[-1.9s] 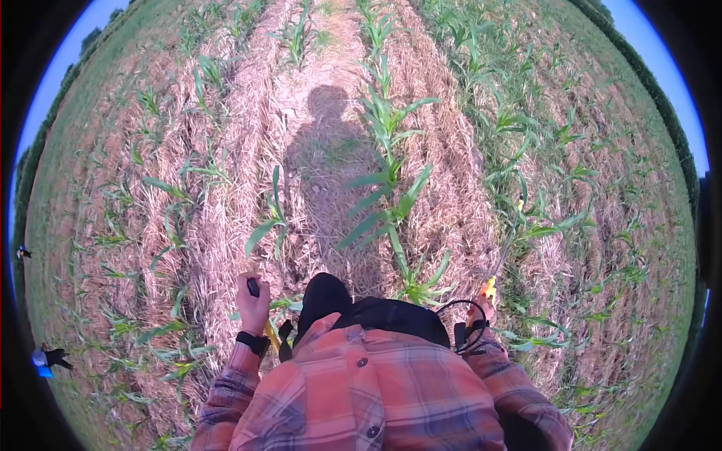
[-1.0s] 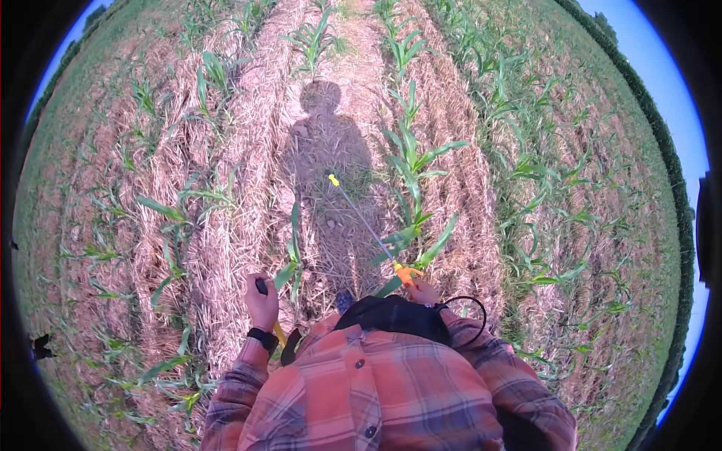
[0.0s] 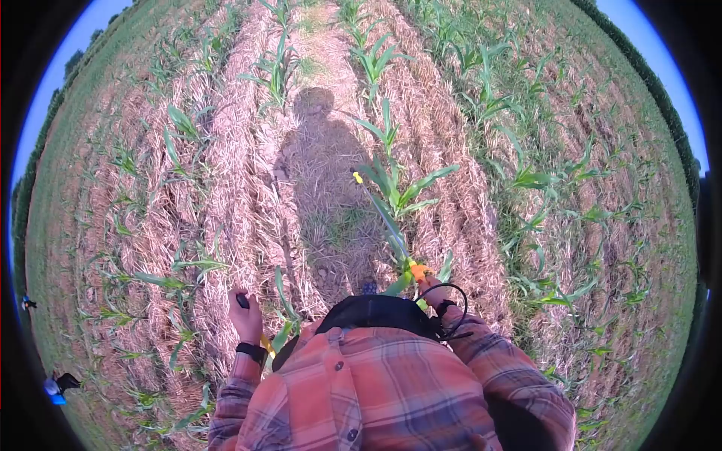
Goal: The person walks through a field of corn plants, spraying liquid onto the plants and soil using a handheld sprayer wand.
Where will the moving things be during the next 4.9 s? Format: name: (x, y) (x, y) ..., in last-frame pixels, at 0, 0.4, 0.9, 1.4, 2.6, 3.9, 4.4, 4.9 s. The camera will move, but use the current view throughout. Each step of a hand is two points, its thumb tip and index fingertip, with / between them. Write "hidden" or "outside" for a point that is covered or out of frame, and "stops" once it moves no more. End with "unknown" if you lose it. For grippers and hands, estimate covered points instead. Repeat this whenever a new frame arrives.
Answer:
sprayer wand with orange handle: (396, 238) (459, 216) (467, 193) (360, 146) (375, 105) (314, 63) (291, 69) (343, 36)
yellow pump lever with black grip: (257, 328) (259, 296) (260, 231) (227, 194) (251, 113) (237, 73) (237, 61) (260, 32)
left hand: (250, 298)/(245, 295) (255, 263)/(249, 260) (261, 203)/(257, 197) (229, 172)/(226, 169) (251, 98)/(250, 95) (239, 65)/(238, 63) (239, 54)/(236, 53) (263, 27)/(261, 26)
right hand: (414, 279)/(417, 284) (456, 254)/(453, 263) (457, 228)/(452, 235) (375, 179)/(376, 188) (390, 131)/(393, 138) (334, 73)/(339, 79) (322, 70)/(327, 73) (353, 47)/(356, 52)

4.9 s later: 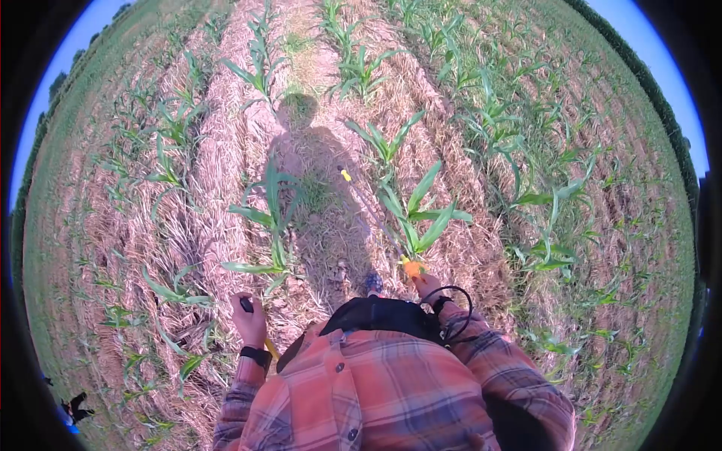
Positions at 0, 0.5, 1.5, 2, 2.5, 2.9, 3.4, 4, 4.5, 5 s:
sprayer wand with orange handle: (388, 235) (476, 201) (314, 156) (306, 158) (377, 107) (422, 88) (396, 58) (302, 69) (306, 63) (366, 33)
yellow pump lever with black grip: (262, 331) (270, 283) (222, 188) (223, 161) (258, 106) (266, 88) (256, 72) (245, 69) (245, 55) (267, 32)
left hand: (256, 301)/(250, 298) (267, 252)/(261, 249) (225, 165)/(220, 163) (223, 143)/(219, 140) (258, 91)/(255, 88) (268, 76)/(265, 73) (257, 63)/(254, 61) (246, 61)/(243, 60) (243, 50)/(241, 48) (266, 27)/(264, 26)
right hand: (410, 278)/(414, 285) (467, 236)/(462, 241) (350, 181)/(357, 187) (351, 170)/(351, 172) (396, 131)/(399, 138) (425, 112)/(424, 119) (399, 78)/(398, 84) (333, 69)/(338, 73) (335, 65)/(340, 69) (374, 45)/(375, 50)

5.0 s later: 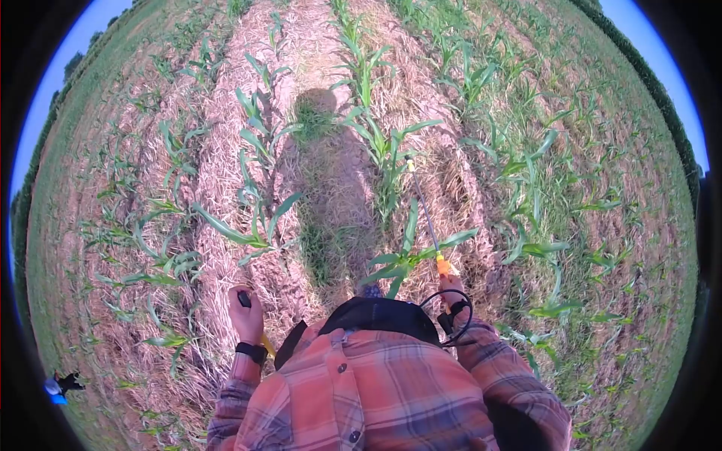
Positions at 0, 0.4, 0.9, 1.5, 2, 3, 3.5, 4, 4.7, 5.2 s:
sprayer wand with orange handle: (431, 229) (482, 203) (385, 166) (287, 189) (353, 122) (372, 73) (287, 89) (304, 79) (398, 41) (359, 32)
yellow pump lever with black grip: (258, 327) (257, 295) (228, 239) (176, 210) (246, 149) (251, 99) (231, 78) (248, 62) (256, 14) (264, 37)
left hand: (252, 297)/(247, 293) (253, 263)/(248, 259) (227, 212)/(222, 208) (174, 189)/(170, 188) (245, 131)/(242, 127) (253, 87)/(249, 85) (234, 70)/(230, 68) (247, 56)/(244, 53) (255, 12)/(252, 10) (266, 31)/(264, 30)
right hand: (441, 274)/(439, 282) (471, 242)/(468, 247) (400, 202)/(400, 210) (340, 198)/(345, 201) (379, 149)/(385, 155) (380, 94)/(380, 99) (324, 86)/(326, 91) (336, 82)/(339, 85) (396, 54)/(395, 59) (364, 42)/(365, 46)

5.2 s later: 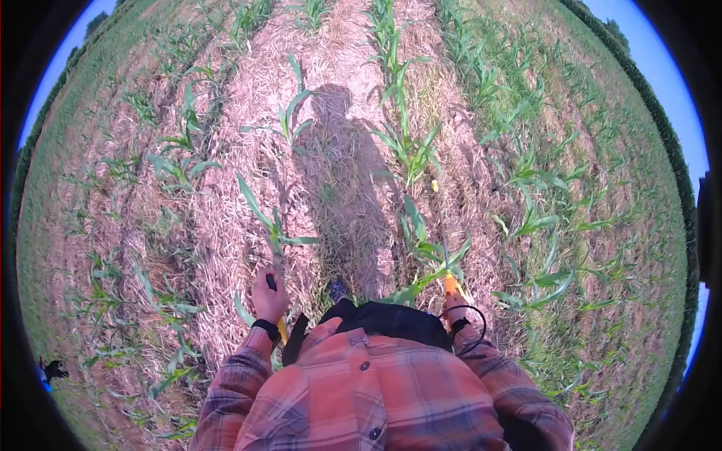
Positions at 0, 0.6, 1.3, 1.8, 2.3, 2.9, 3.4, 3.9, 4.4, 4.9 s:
sprayer wand with orange handle: (443, 248) (321, 240) (391, 163) (474, 152) (447, 122) (335, 103) (356, 87) (429, 85) (449, 64) (377, 50)
yellow pump lever with black grip: (279, 313) (258, 281) (276, 196) (297, 155) (282, 118) (267, 104) (282, 72) (308, 52) (305, 43) (290, 31)
left hand: (278, 281)/(272, 274) (257, 252)/(252, 247) (275, 168)/(271, 164) (298, 132)/(295, 126) (286, 100)/(282, 96) (269, 91)/(267, 88) (282, 60)/(278, 57) (310, 43)/(308, 40) (308, 36)/(305, 34) (290, 26)/(288, 24)
right hand: (447, 292)/(445, 299) (375, 266)/(380, 266) (418, 198)/(422, 202) (472, 183)/(468, 190) (445, 149)/(442, 157) (371, 118)/(376, 123) (385, 105)/(387, 109) (435, 109)/(434, 115) (444, 80)/(441, 83) (387, 63)/(389, 69)

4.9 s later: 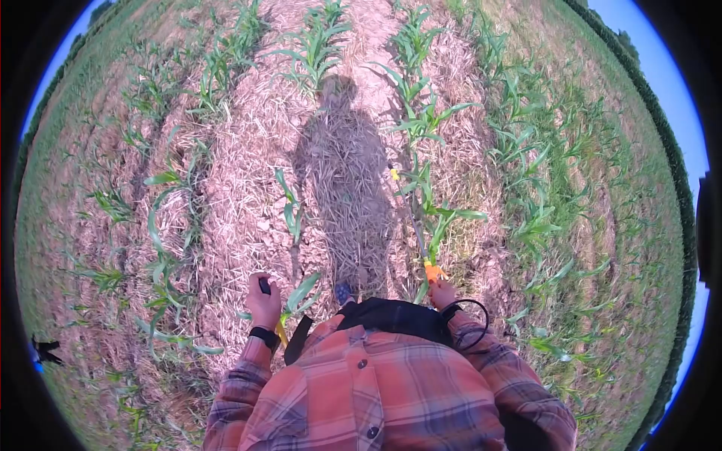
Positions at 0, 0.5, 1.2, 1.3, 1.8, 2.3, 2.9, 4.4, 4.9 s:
sprayer wand with orange handle: (417, 236) (340, 245) (468, 192) (484, 188) (487, 142) (385, 124) (364, 113) (386, 48) (350, 48)
yellow pump lever with black grip: (275, 317) (270, 295) (322, 199) (329, 191) (318, 147) (295, 132) (304, 99) (323, 35) (314, 14)
left hand: (271, 283)/(266, 277) (266, 263)/(262, 258) (321, 169)/(318, 161) (326, 162)/(324, 154) (321, 124)/(318, 119) (298, 112)/(294, 109) (304, 84)/(300, 81) (324, 28)/(322, 26) (309, 10)/(306, 8)
right hand: (430, 280)/(430, 289) (392, 274)/(395, 274) (472, 228)/(472, 237) (484, 223)/(481, 231) (482, 174)/(480, 180) (412, 150)/(417, 159) (404, 131)/(404, 136) (408, 60)/(411, 67) (391, 53)/(389, 56)

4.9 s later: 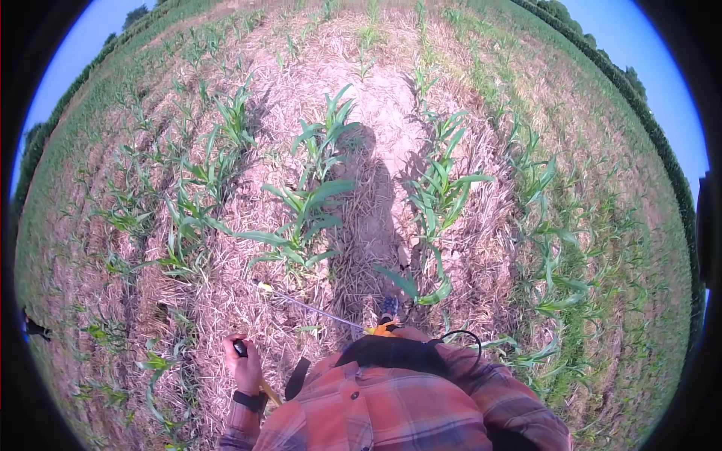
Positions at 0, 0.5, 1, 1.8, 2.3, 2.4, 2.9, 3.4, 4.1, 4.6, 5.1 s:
sprayer wand with orange handle: (336, 318) (426, 246) (511, 247) (395, 176) (357, 173) (364, 173) (447, 147) (493, 144) (413, 99) (379, 86) (426, 80)
yellow pump lever with black grip: (257, 375) (319, 285) (330, 239) (314, 185) (309, 149) (312, 155) (356, 112) (363, 103) (356, 81) (354, 67) (373, 52)
left hand: (249, 344)/(243, 339) (321, 254)/(318, 248) (329, 205)/(323, 198) (316, 164)/(313, 160) (312, 134)/(308, 132) (312, 139)/(310, 136) (359, 100)/(357, 97) (367, 93)/(365, 90) (356, 74)/(354, 72) (351, 62)/(350, 60) (371, 47)/(369, 46)
right hand: (394, 340)/(392, 338) (446, 290)/(445, 297) (498, 278)/(495, 281) (424, 205)/(427, 213) (404, 186)/(403, 192) (404, 191)/(402, 195) (455, 171)/(453, 178) (486, 162)/(483, 166) (428, 114)/(430, 119) (408, 93)/(409, 99) (438, 91)/(440, 95)

